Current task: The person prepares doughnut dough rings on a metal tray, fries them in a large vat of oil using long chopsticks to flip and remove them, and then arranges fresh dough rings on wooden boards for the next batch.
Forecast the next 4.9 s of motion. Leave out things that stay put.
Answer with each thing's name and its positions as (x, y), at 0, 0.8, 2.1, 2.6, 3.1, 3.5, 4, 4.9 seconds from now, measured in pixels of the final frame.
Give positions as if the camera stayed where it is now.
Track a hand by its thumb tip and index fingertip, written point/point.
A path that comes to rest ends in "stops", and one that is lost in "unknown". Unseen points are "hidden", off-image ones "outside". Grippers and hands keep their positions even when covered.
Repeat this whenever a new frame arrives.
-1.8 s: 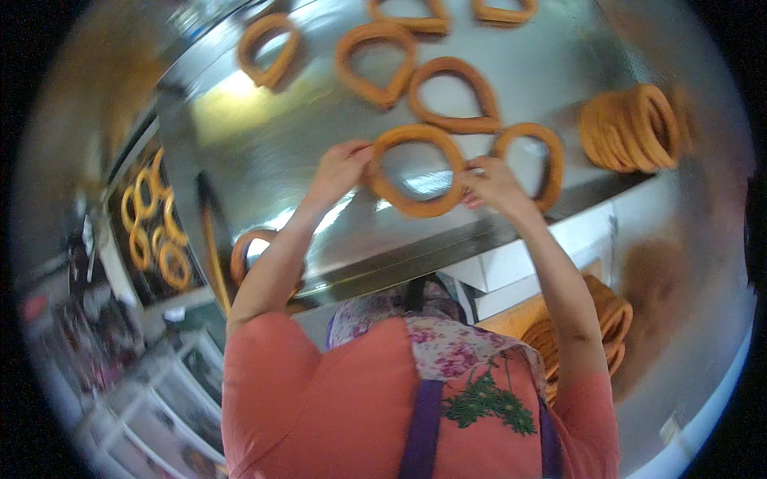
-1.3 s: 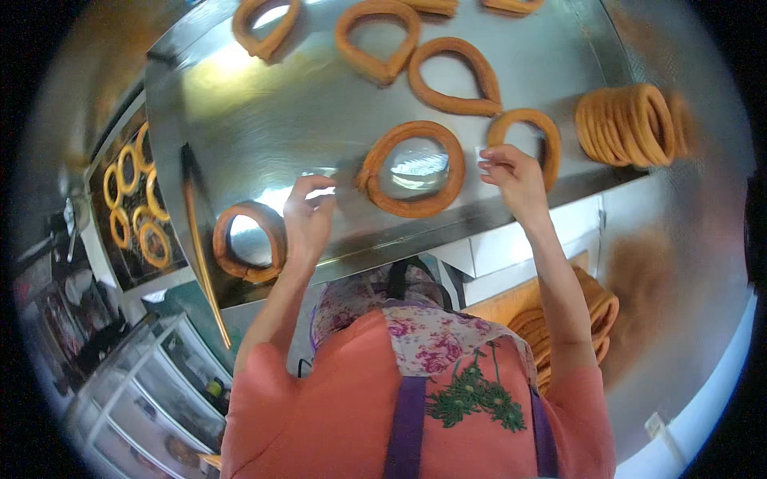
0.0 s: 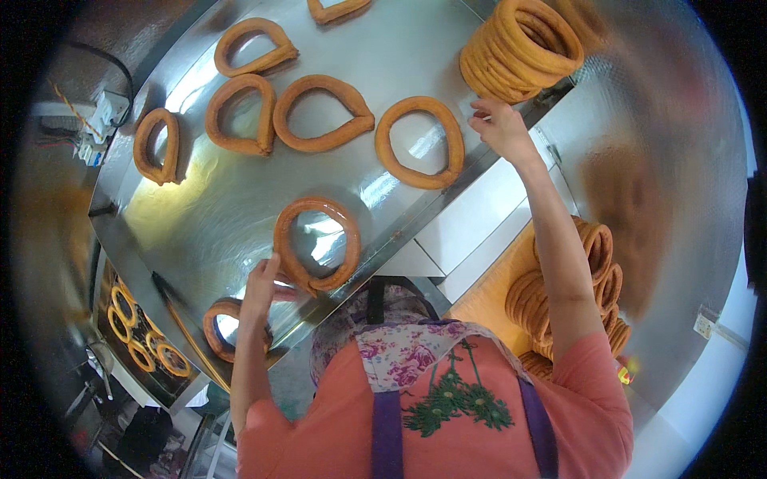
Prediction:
round golden fried dough ring: (419, 143) (429, 125) (383, 168) stops
brown teardrop dough ring: (321, 114) (321, 114) (320, 108) (370, 47) (383, 25) (386, 31) outside outside
small golden teardrop dough ring: (339, 7) (339, 7) (339, 7) (339, 7) outside outside stops
left hand: (275, 253)/(283, 265) (390, 100)/(383, 108) (305, 217)/(315, 213) (327, 185)/(334, 185) (333, 15)/outside (352, 24)/(345, 21) outside (208, 42)/(201, 56)
right hand: (473, 119)/(476, 107) (465, 99)/(470, 117) (364, 132)/(342, 90) (381, 70)/(400, 55) (405, 33)/(420, 21) (414, 31)/(418, 37) outside (271, 33)/(274, 19)

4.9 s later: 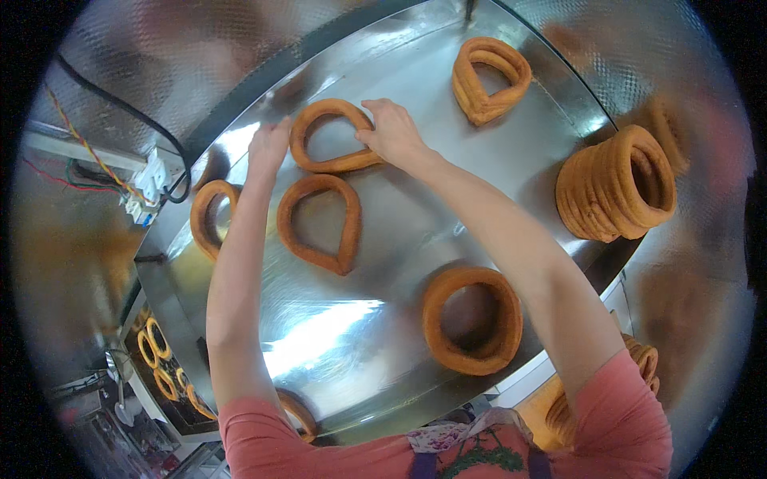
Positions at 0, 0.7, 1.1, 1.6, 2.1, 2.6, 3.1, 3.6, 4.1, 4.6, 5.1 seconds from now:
golden teardrop dough ring: (334, 137) (488, 59) (494, 63) (508, 57) (508, 57) (508, 57) hidden hidden hidden hidden hidden
brown teardrop dough ring: (319, 223) (319, 223) (319, 223) (319, 223) (338, 197) (515, 34) (519, 46) (519, 46) (519, 46) hidden hidden
golden teardrop dough ring: (216, 218) (216, 218) (216, 218) (216, 218) (216, 218) (216, 218) (216, 218) (301, 184) (540, 48) (530, 28) hidden
left hand: (288, 119)/(278, 131) outside/(448, 4) (450, 20)/(447, 26) (270, 167)/(267, 163) (293, 207)/(304, 207) (477, 20)/(479, 30) (294, 152)/(262, 138) (314, 181)/(298, 165) (472, 25)/(459, 11) (492, 12)/(483, 18) (398, 230)/(400, 226)
right hand: (364, 130)/(367, 110) (510, 82)/(515, 72) (526, 83)/(529, 82) (454, 113)/(469, 100) (374, 171)/(376, 170) (552, 29)/(553, 35) (522, 65)/(526, 38) (457, 172)/(456, 158) (597, 46)/(578, 43) (562, 13)/(558, 29) (643, 195)/(637, 169)

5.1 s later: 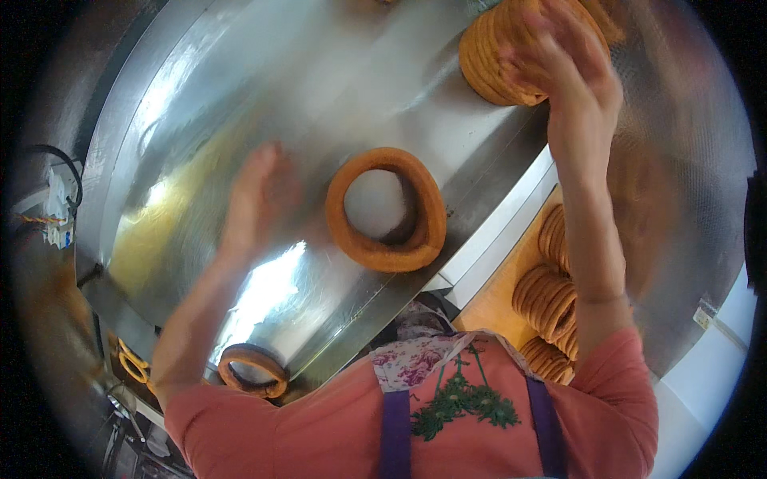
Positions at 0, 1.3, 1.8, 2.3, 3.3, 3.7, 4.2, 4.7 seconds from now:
long wooden chopsticks: (217, 389) (217, 389) (162, 401) hidden (182, 321) (169, 332) (169, 355) (169, 348)
orange-gold dough ring: hidden (192, 387) (192, 387) (192, 387) (194, 379) (182, 399) (181, 412) (182, 415)
left hand: (265, 153)/(279, 147) outside outside/(292, 476) (257, 447)/(252, 445) (251, 439)/(248, 437) stops
right hand: (552, 38)/(540, 13) (308, 436)/(280, 451) outside unknown

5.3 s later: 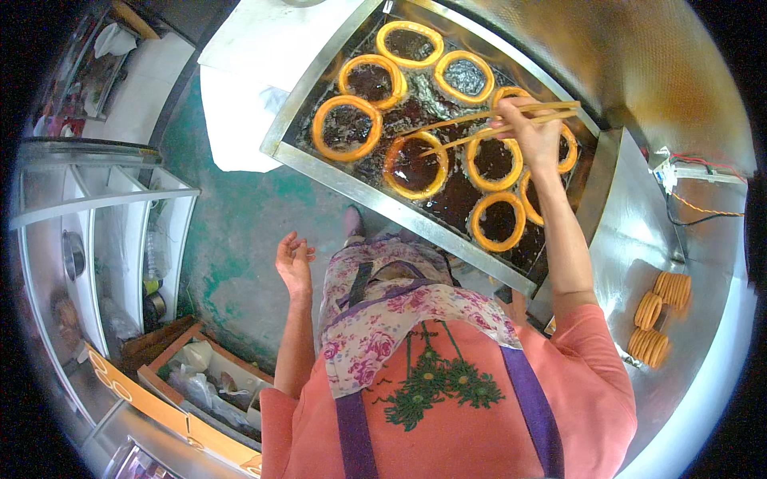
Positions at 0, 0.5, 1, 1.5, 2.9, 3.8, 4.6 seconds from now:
long wooden chopsticks: (489, 126) (446, 84) (487, 65) (441, 102) (494, 139) (461, 73) (503, 85)
pale yellow dough ring: (416, 165) (436, 173) stops
left hand: (302, 244)/(295, 233) (301, 241)/(294, 230) (301, 232)/(294, 222) (294, 237)/(287, 228) (318, 230)/(311, 219) (258, 203)/(253, 194) (300, 203)/(295, 193)
right hand: (504, 102)/(504, 103) (455, 69)/(455, 68) (515, 45)/(511, 46) (476, 105)/(473, 107) (509, 133)/(506, 135) (490, 79)/(488, 81) (523, 85)/(522, 85)

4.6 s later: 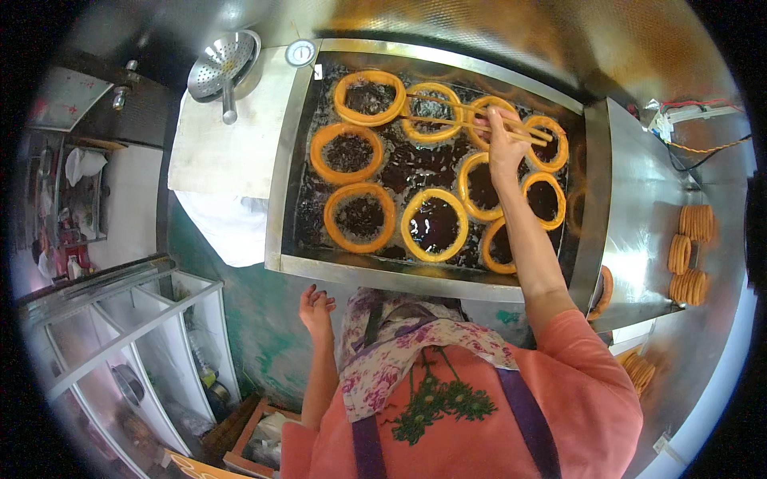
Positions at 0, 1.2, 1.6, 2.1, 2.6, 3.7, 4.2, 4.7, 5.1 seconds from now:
long wooden chopsticks: (473, 119) (482, 137) (497, 148) (504, 170) (533, 225) (535, 204) (560, 264) (529, 233) (535, 263)
golden dough ring: (430, 111) (430, 111) (436, 112) (437, 101) (415, 162) stops
golden dough ring: (493, 122) (493, 122) (493, 122) (493, 122) (493, 122) (488, 119) (452, 115) stops
left hand: (323, 295)/(315, 285) (310, 299)/(304, 289) (313, 299)/(308, 289) (320, 296)/(314, 286) (319, 295)/(315, 283) (299, 311)/(305, 315) (305, 314)/(309, 318) (309, 308)/(305, 297) (304, 298)/(298, 287)
right hand: (495, 112)/(493, 110) (510, 127)/(508, 127) (527, 152)/(523, 154) (535, 193)/(528, 189) (565, 234)/(562, 234) (557, 228)/(553, 225) (581, 270)/(577, 268) (551, 253)/(548, 251) (558, 287)/(554, 284)

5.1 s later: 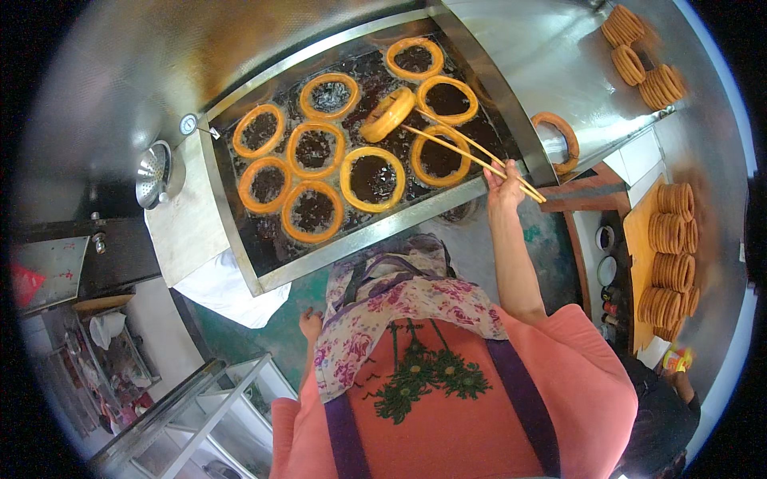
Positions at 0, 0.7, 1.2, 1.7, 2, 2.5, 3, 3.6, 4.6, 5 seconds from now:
long wooden chopsticks: (473, 156) (479, 167) (460, 167) (509, 184) (503, 195) (570, 208) (503, 146) (491, 158) (487, 97) (462, 89)
golden dough ring: (388, 115) (377, 97) stops
left hand: (317, 313)/(309, 307) (325, 322)/(317, 317) (337, 327)/(329, 323) (328, 312)/(321, 307) (322, 303)/(316, 297) (331, 304)/(325, 298) (320, 320)/(315, 315) (299, 307)/(296, 302) (326, 321)/(321, 318) (325, 336)/(319, 333)
right hand: (511, 161)/(507, 161) (506, 152)/(503, 155) (489, 155)/(486, 155) (534, 180)/(532, 182) (543, 206)/(538, 206) (611, 216)/(607, 217) (525, 151)/(523, 155) (520, 193)/(514, 191) (503, 94)/(503, 98) (491, 99)/(483, 100)

